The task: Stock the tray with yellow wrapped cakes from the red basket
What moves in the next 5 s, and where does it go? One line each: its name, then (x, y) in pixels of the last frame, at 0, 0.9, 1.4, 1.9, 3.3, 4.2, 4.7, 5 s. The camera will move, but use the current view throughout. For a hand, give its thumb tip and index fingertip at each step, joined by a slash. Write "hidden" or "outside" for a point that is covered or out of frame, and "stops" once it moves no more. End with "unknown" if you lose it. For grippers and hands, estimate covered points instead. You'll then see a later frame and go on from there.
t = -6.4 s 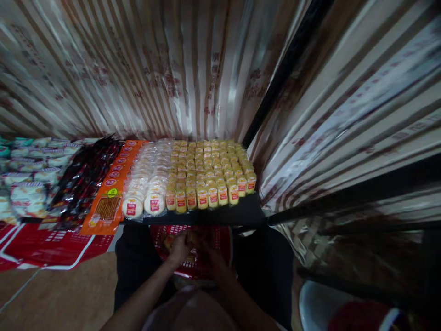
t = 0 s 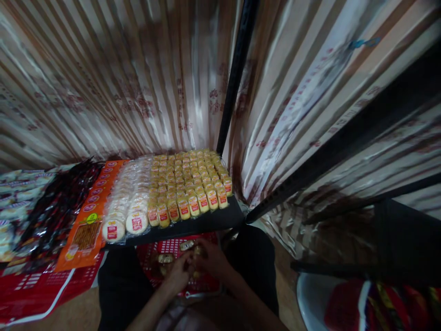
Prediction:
yellow wrapped cake: (196, 253) (213, 223) (212, 204) (228, 185) (227, 188) stops
left hand: (195, 265)/(196, 255) (219, 228)/(215, 227) (214, 199)/(208, 191) (233, 186)/(235, 176) (222, 204)/(229, 198) (189, 256)/(200, 256) unknown
right hand: (198, 258)/(191, 244) (221, 235)/(219, 223) (227, 220)/(227, 206) (223, 218)/(218, 203) (231, 196)/(234, 186) (234, 201)/(233, 190) (178, 260)/(174, 262) unknown

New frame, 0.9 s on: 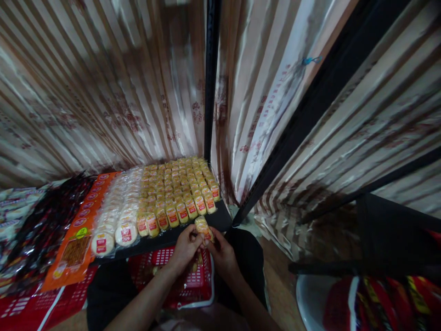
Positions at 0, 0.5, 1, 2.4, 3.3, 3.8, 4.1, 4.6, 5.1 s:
yellow wrapped cake: (203, 228) (200, 209) (215, 190) (215, 193) stops
left hand: (205, 233)/(202, 232) (198, 204)/(194, 197) (217, 190)/(219, 181) (208, 209)/(215, 202) (178, 264)/(189, 262) unknown
right hand: (207, 240)/(207, 228) (214, 224)/(214, 210) (211, 223)/(206, 208) (217, 200)/(220, 190) (219, 205)/(219, 194) (169, 270)/(166, 272) unknown

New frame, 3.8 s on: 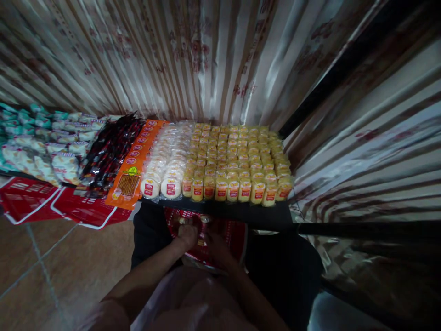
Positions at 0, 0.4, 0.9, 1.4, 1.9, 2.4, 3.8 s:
yellow wrapped cake: hidden hidden hidden hidden (198, 234) (202, 239) (285, 205)

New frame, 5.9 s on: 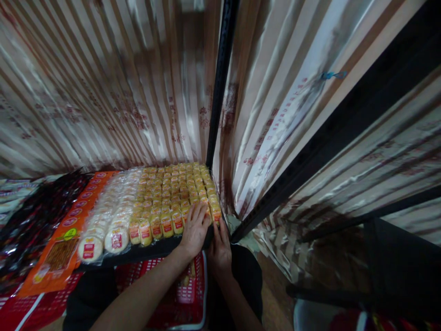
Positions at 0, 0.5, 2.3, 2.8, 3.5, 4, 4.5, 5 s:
yellow wrapped cake: hidden hidden hidden hidden (165, 281) (162, 286) (191, 255) (206, 225)
left hand: (207, 223)/(211, 216) (195, 269)/(207, 264) unknown

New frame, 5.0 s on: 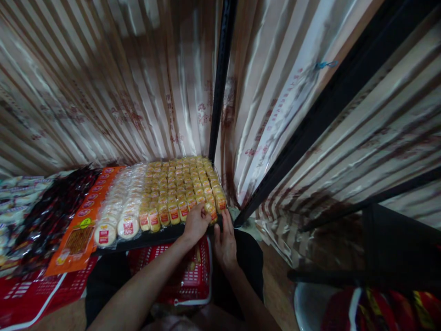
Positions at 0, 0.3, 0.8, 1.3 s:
left hand: (206, 214)/(209, 211) (208, 211)/(209, 204) (209, 208)/(210, 201) (207, 217)/(208, 207)
right hand: (217, 226)/(222, 211) (220, 217)/(225, 203) stops

